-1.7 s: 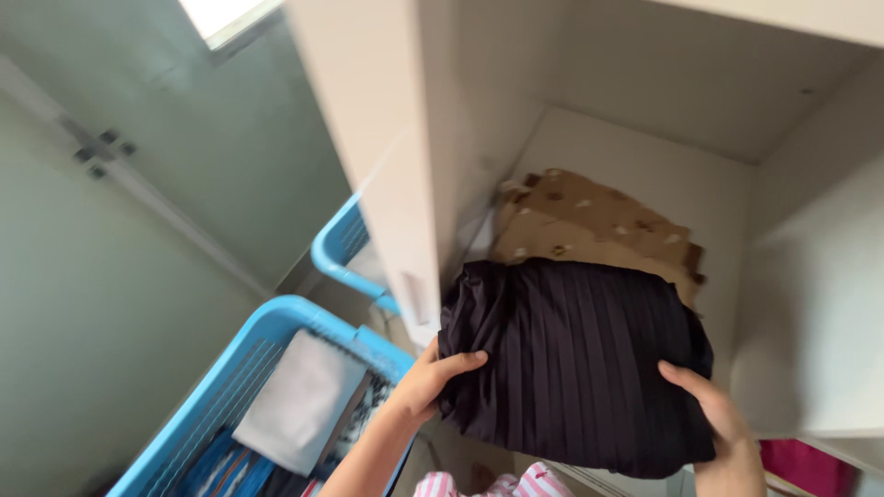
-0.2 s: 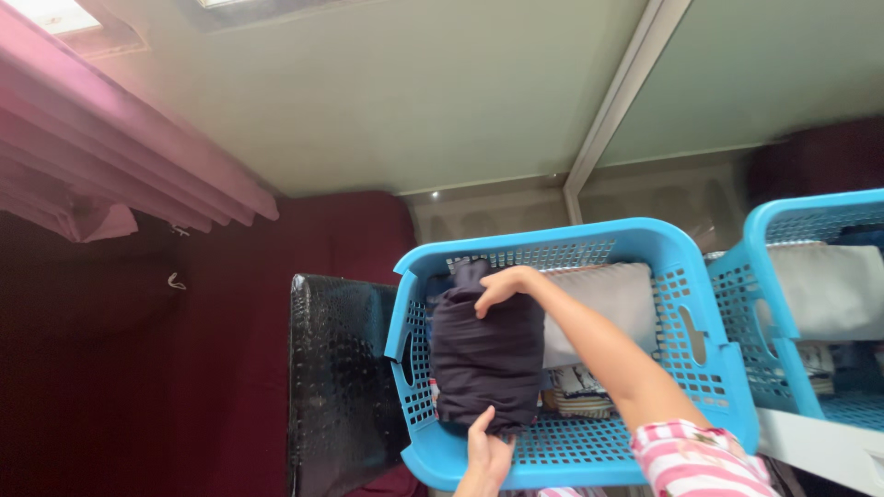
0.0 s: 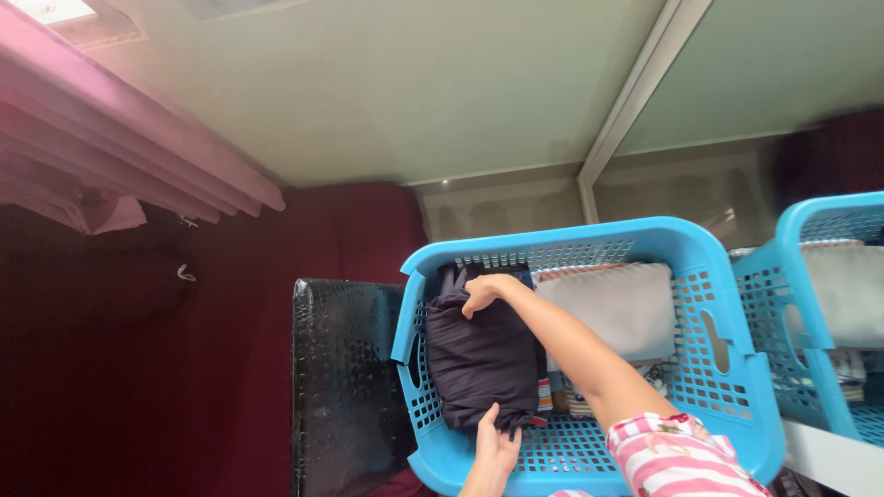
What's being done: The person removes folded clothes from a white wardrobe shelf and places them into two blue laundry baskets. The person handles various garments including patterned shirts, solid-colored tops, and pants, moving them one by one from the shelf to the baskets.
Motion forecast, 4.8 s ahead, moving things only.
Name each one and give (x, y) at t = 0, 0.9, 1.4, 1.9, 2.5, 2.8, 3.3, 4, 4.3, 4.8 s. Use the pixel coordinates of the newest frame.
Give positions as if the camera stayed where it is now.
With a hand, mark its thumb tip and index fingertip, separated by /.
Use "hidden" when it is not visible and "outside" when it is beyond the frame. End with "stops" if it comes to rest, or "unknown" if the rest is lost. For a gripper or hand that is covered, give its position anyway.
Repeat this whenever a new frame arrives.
black pleated folded garment: (483, 353) (490, 344) (487, 345) (491, 343) (488, 338) (520, 326) stops
left hand: (492, 397)/(498, 395) (467, 406)/(450, 401) (467, 404)/(453, 405) (463, 403)/(453, 399) (462, 397)/(448, 390) (510, 341)/(504, 299) (504, 343)/(498, 298) outside outside outside
right hand: (470, 318)/(477, 298) (452, 290)/(463, 279) (430, 287)/(437, 284) (441, 297)/(442, 291) (452, 289)/(453, 277) (477, 416)/(478, 360) (501, 447)/(488, 382) outside outside outside

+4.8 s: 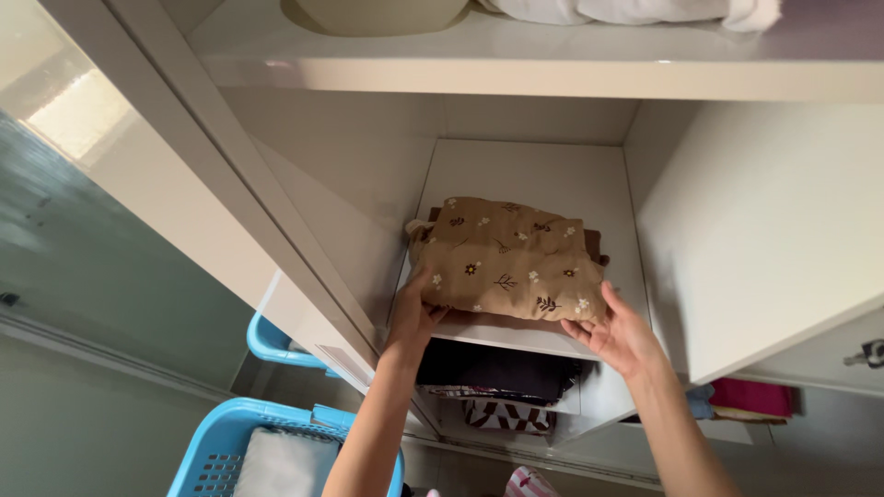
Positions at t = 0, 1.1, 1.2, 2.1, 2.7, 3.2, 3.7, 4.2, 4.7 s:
tan floral folded garment: (508, 261) (554, 381) (548, 396) outside outside outside stops
left hand: (424, 269)/(430, 266) (445, 394)/(451, 371) (429, 424)/(440, 393) outside outside outside outside outside/(275, 481) (441, 352)/(419, 312)
right hand: (600, 282)/(579, 285) (637, 388)/(623, 365) (638, 399)/(625, 377) outside outside outside outside (383, 453)/(377, 409) (578, 350)/(602, 325)

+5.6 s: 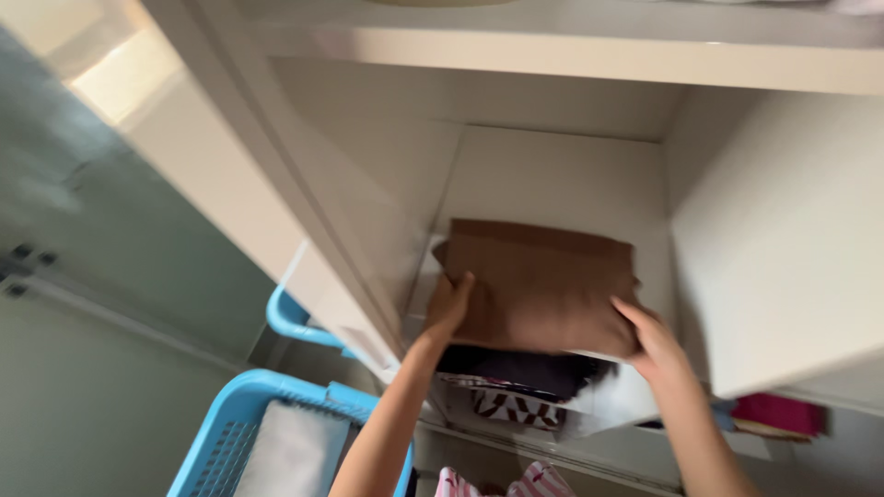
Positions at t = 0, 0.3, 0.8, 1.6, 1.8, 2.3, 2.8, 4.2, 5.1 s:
plain brown folded garment: (539, 287) (565, 376) (467, 450) outside outside outside stops
left hand: (470, 276)/(458, 276) (473, 382)/(473, 371) (391, 495)/(403, 473) outside outside outside outside (470, 392)/(471, 386) (486, 335)/(479, 315)
right hand: (619, 301)/(607, 299) (657, 371)/(659, 368) (515, 414)/(510, 390) outside outside outside outside (553, 419)/(558, 404) (560, 347)/(563, 324)

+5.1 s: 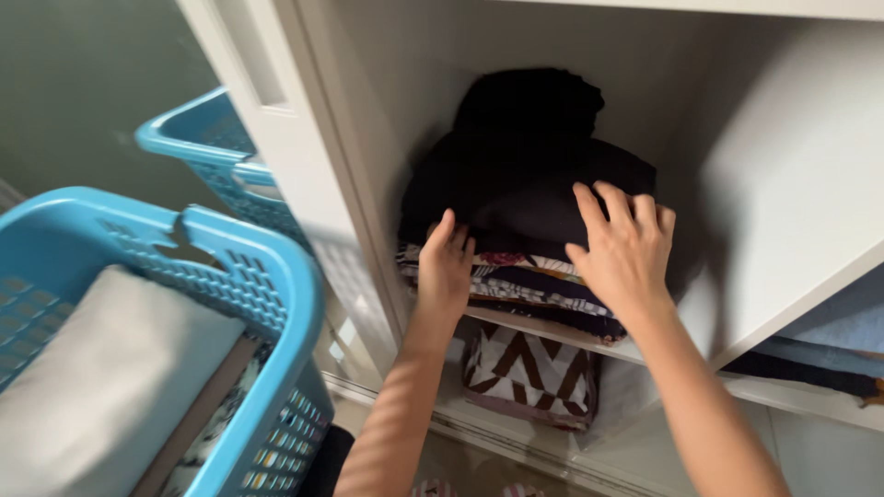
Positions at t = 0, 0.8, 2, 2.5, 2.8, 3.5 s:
plain black folded garment: (528, 193) (556, 219) (160, 339) (63, 414) outside outside
left hand: (446, 214)/(446, 214) (430, 189)/(456, 188) (174, 426)/(185, 234) outside outside outside
right hand: (574, 246)/(582, 191) (687, 247)/(637, 252) unknown

